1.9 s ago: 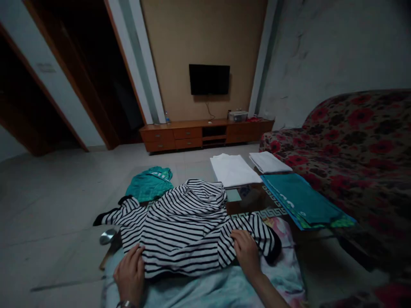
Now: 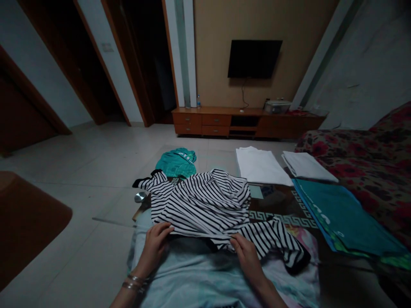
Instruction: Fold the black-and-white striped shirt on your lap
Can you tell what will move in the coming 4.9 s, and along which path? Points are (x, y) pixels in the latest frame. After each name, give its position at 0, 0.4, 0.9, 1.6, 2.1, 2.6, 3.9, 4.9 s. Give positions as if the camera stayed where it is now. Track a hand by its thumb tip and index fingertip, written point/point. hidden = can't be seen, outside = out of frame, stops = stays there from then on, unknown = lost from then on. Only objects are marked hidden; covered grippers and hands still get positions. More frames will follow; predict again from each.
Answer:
black-and-white striped shirt: (200, 207) (207, 226) (235, 238) (190, 199) (196, 197) (200, 207) (196, 201) (194, 210)
left hand: (165, 239)/(174, 230) (163, 201)/(163, 203) (150, 177)/(154, 176) (146, 214)/(143, 207) (156, 233)/(158, 221) (148, 229)/(149, 224) (147, 209)/(144, 210) (139, 236)/(128, 224)
right hand: (233, 239)/(229, 244) (275, 232)/(260, 219) (313, 125)/(304, 122) (233, 207)/(230, 204) (239, 216)/(238, 216) (254, 231)/(251, 222) (260, 226)/(255, 228) (259, 237)/(255, 234)

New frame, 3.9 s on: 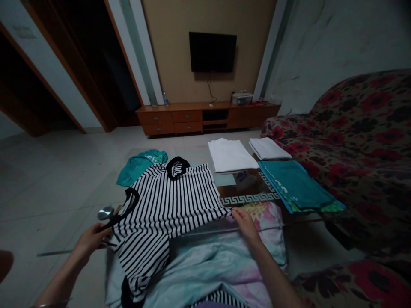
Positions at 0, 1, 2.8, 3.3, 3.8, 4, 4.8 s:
black-and-white striped shirt: (168, 204) (167, 214) (155, 198) (136, 142) (165, 157) (143, 129) (124, 90)
left hand: (112, 228)/(109, 230) (103, 260)/(88, 252) (119, 209)/(125, 204) (51, 129)/(68, 117) outside unknown
right hand: (230, 211)/(228, 214) (231, 222)/(228, 220) (218, 173)/(210, 174) (224, 40)/(217, 45) outside unknown

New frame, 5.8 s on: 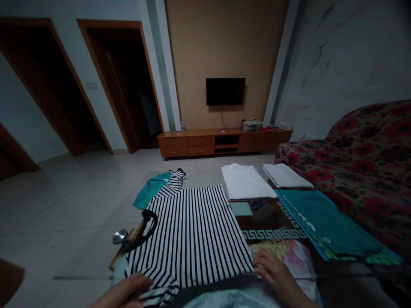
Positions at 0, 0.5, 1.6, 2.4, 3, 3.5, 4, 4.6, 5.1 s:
black-and-white striped shirt: (187, 238) (192, 228) (189, 238) (185, 242) (185, 260) (178, 266) (190, 245) (196, 245) (200, 245)
left hand: (141, 306)/(154, 288) (183, 203)/(183, 197) (178, 265)/(185, 245) (136, 293)/(156, 279) outside unknown
right hand: (258, 266)/(252, 268) (201, 201)/(201, 196) (217, 236)/(212, 228) (246, 282)/(237, 269) (258, 303)/(250, 307) (249, 249)/(245, 250) (234, 214)/(232, 214) stops

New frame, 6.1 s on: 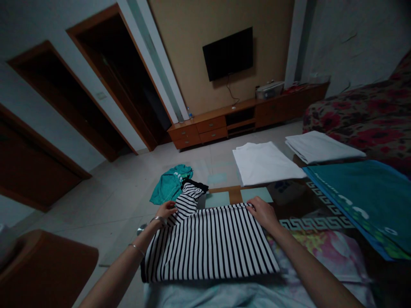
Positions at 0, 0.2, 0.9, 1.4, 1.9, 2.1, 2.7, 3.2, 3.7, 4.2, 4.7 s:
black-and-white striped shirt: (202, 244) (204, 243) (206, 242) (203, 244) (204, 244) (204, 242) (202, 240) (210, 252) (214, 250) (211, 247) (214, 239)
left hand: (178, 208)/(176, 205) (177, 205)/(175, 206) (191, 212)/(199, 214) (189, 216)/(193, 217) (188, 212)/(192, 212) (188, 209)/(190, 211) (189, 210)/(192, 209) (198, 215)/(201, 212) (218, 219)/(222, 212) (218, 215)/(220, 207) (211, 227)/(208, 213)
right hand: (249, 206)/(248, 206) (249, 206)/(248, 206) (248, 208)/(247, 205) (248, 209)/(247, 209) (247, 207)/(249, 208) (245, 203)/(249, 207) (243, 208)/(243, 207) (258, 211)/(259, 215) (262, 207)/(262, 208) (249, 222)/(244, 213) (251, 222)/(249, 210)

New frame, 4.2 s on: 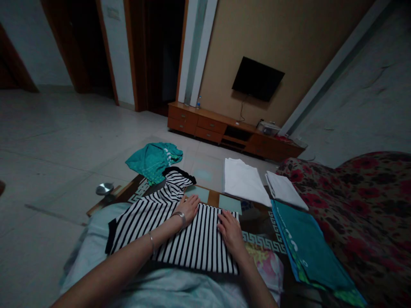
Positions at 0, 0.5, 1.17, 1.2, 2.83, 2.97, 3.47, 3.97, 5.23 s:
black-and-white striped shirt: (179, 233) (185, 226) (184, 226) (183, 226) (173, 224) (177, 223) (173, 219) (173, 220) (175, 224)
left hand: (198, 207)/(201, 200) (189, 214)/(190, 201) (155, 217)/(154, 201) (155, 220)/(154, 203) (162, 224)/(163, 207) (166, 221)/(166, 206) (175, 221)/(177, 204) (176, 223)/(179, 207) unknown
right hand: (223, 223)/(221, 214) (222, 224)/(224, 214) (211, 238)/(212, 226) (209, 239)/(209, 227) (196, 165)/(197, 169) (194, 169)/(195, 171) (186, 170)/(189, 167) (184, 166)/(184, 166) (158, 249)/(153, 242)

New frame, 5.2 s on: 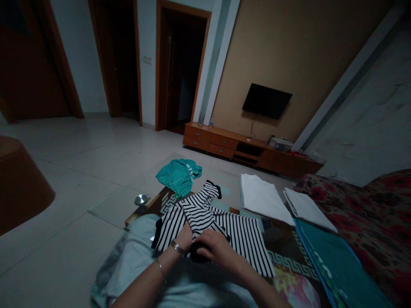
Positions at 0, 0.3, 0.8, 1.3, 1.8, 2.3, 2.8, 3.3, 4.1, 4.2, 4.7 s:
right hand: (199, 252)/(194, 246) (219, 220)/(217, 224) (215, 211)/(213, 207) (211, 213)/(208, 205) (204, 223)/(202, 220) (225, 234)/(214, 236) (225, 239)/(224, 227) (232, 224)/(232, 219) (234, 218)/(232, 212) (234, 216)/(232, 212) (236, 209)/(233, 207)

